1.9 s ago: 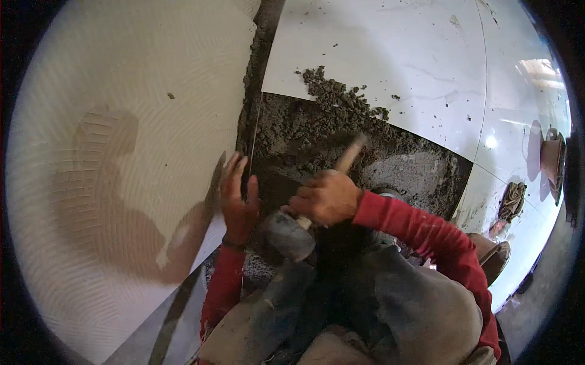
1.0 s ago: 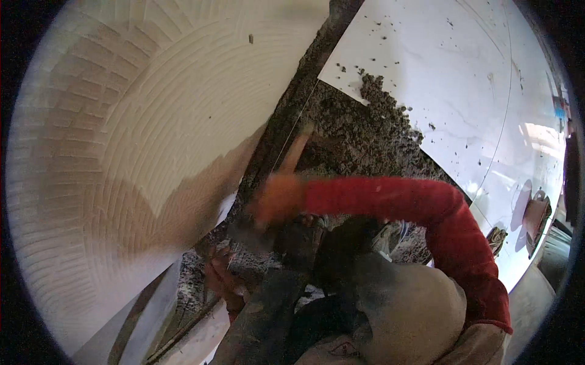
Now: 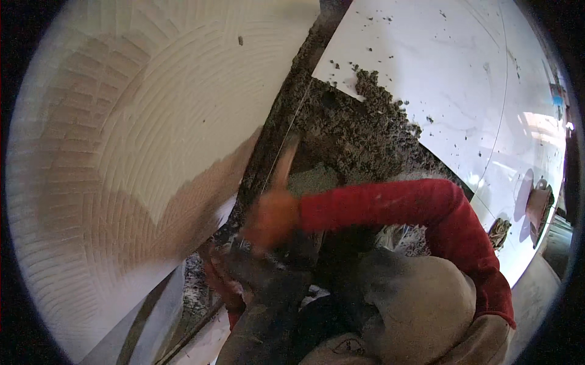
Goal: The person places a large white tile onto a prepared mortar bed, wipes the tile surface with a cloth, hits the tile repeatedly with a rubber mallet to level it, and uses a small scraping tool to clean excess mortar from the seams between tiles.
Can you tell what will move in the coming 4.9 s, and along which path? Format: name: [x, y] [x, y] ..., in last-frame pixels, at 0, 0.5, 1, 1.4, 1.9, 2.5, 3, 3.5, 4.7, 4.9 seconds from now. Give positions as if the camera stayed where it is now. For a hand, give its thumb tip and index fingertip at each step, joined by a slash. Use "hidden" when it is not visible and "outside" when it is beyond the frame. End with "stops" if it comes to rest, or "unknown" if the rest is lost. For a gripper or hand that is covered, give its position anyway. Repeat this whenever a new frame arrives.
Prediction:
rubber mallet with wooden handle: [263, 233] [262, 243] [262, 230] [304, 165] [264, 189] [267, 176] [265, 178] [276, 179] [272, 166] [256, 252]
left hand: [213, 257]/[212, 245] [223, 261]/[214, 248] [237, 212]/[238, 190] [311, 172]/[308, 169] [268, 190]/[264, 182] [272, 178]/[272, 176] [269, 179]/[268, 180] [271, 190]/[267, 161] [268, 237]/[270, 232] [265, 241]/[265, 237]
right hand: [266, 234]/[254, 217] [263, 237]/[245, 224] [269, 230]/[252, 214] [368, 170]/[366, 145] [303, 108]/[316, 74] [311, 145]/[342, 115] [303, 152]/[320, 114] [288, 199]/[281, 182] [275, 159]/[273, 150] [256, 226]/[252, 218]

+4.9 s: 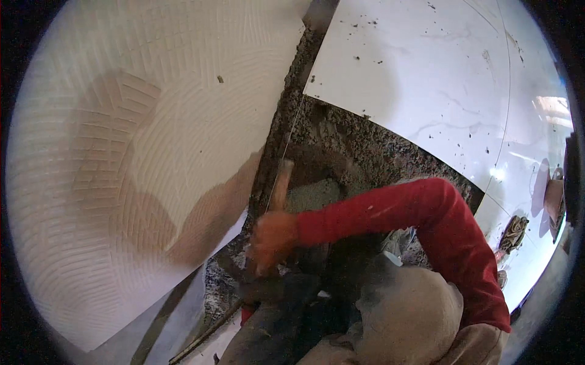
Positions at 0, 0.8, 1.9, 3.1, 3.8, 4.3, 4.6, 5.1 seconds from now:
rubber mallet with wooden handle: [267, 260] [275, 208] [274, 264] [244, 213] [254, 189] [251, 185] [232, 175] [320, 108]
left hand: [276, 250]/[277, 246] [288, 250]/[286, 245] [285, 249]/[282, 244] [262, 228]/[262, 226] [273, 220]/[276, 220] [280, 209]/[276, 204] [257, 202]/[252, 197] [315, 187]/[303, 157]
right hand: [267, 235]/[263, 228] [280, 198]/[276, 190] [281, 213]/[280, 203] [353, 126]/[387, 94] [317, 137]/[308, 98] [296, 117]/[295, 91] [314, 136]/[320, 118] [343, 189]/[350, 157]

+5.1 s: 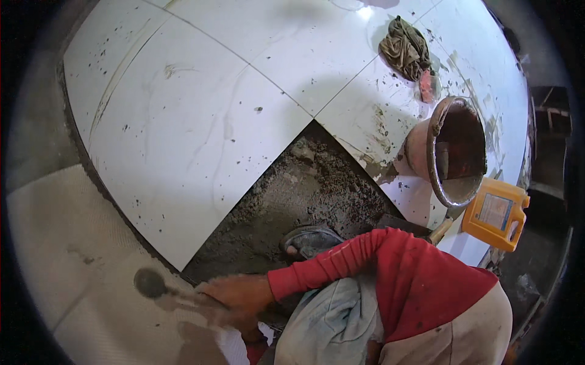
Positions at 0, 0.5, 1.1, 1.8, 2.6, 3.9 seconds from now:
rubber mallet with wooden handle: [178, 296] [251, 164] [348, 175] [262, 175] [271, 201] [242, 202]
left hand: [235, 302]/[219, 294] [232, 157]/[217, 128] [278, 138]/[268, 109] unknown
right hand: [219, 313]/[205, 298] [273, 206]/[273, 192] [361, 218]/[364, 197] [292, 206]/[303, 195] [305, 223]/[306, 203] [286, 221]/[287, 206]

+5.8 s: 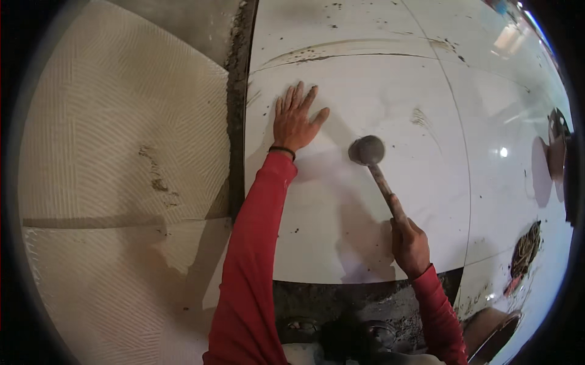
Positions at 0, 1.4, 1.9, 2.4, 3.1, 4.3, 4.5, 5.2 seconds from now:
rubber mallet with wooden handle: [378, 178] [336, 77] [314, 152] [332, 132] [301, 98] [346, 67] [433, 93] [431, 88]
left hand: [327, 112]/[316, 87] [366, 213]/[351, 178] [372, 218]/[361, 183] [372, 217]/[358, 181] [371, 217]/[357, 180] [374, 197]/[362, 160] [380, 140]/[367, 108] [301, 78]/[282, 61]
right hand: [395, 227]/[397, 198] [357, 142]/[364, 143] [353, 168]/[361, 158] [349, 159]/[360, 147] [334, 129]/[350, 125] [364, 110]/[374, 125] [427, 118]/[417, 137] [426, 118]/[419, 137]

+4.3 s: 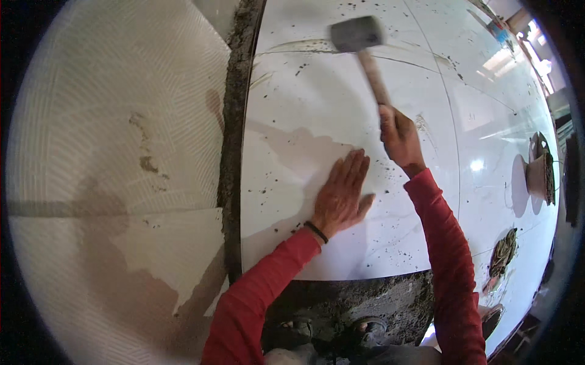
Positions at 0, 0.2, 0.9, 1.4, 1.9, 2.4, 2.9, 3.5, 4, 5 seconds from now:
rubber mallet with wooden handle: [368, 66] [439, 106] [438, 102] [440, 103] [406, 108] [358, 172] [353, 179] stops
dirty olive-brown cloth: [503, 253] [503, 253] [503, 253] [503, 253] [503, 253] [503, 253] [503, 253] [503, 253] [504, 249] [389, 69]
left hand: [373, 196]/[365, 158] [382, 141]/[373, 108] [307, 68]/[290, 48] [259, 63]/[245, 41] [316, 70]/[300, 51] [326, 74]/[313, 52] [332, 77]/[318, 54] [325, 75]/[314, 54] [293, 88]/[288, 67] [310, 142]/[301, 111]
right hand: [380, 110]/[382, 126] [430, 127]/[416, 143] [429, 127]/[418, 143] [428, 129]/[418, 142] [408, 144]/[400, 151] [380, 206]/[380, 216] [431, 92]/[445, 85] [425, 85]/[439, 78] [502, 227]/[502, 228] [361, 66]/[379, 58]

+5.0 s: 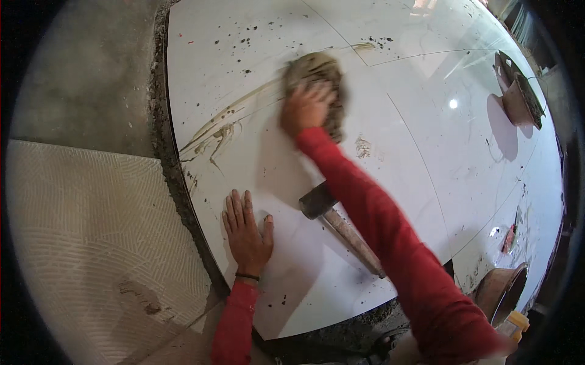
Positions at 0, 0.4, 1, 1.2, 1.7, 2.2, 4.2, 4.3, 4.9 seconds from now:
rubber mallet with wooden handle: [338, 224] [338, 224] [338, 224] [338, 224] [338, 224] [338, 224] [338, 224] [338, 224] [314, 229]
dirty olive-brown cloth: [315, 91] [280, 92] [347, 50] [339, 46] [193, 164] [200, 135] [502, 226] [483, 220] [389, 122]
left hand: [267, 217]/[244, 193] [265, 219]/[249, 195] [275, 219]/[257, 195] [277, 216]/[259, 192] [275, 220]/[259, 199] [278, 220]/[271, 206] [420, 313]/[439, 285] [381, 274]/[392, 246] [324, 236]/[318, 218]
right hand: [288, 99]/[303, 79] [286, 100]/[289, 77] [348, 54]/[352, 39] [316, 61]/[326, 41] [196, 181]/[185, 159] [194, 152]/[194, 129] [507, 208]/[500, 197] [479, 213]/[485, 200] [381, 104]/[384, 83]

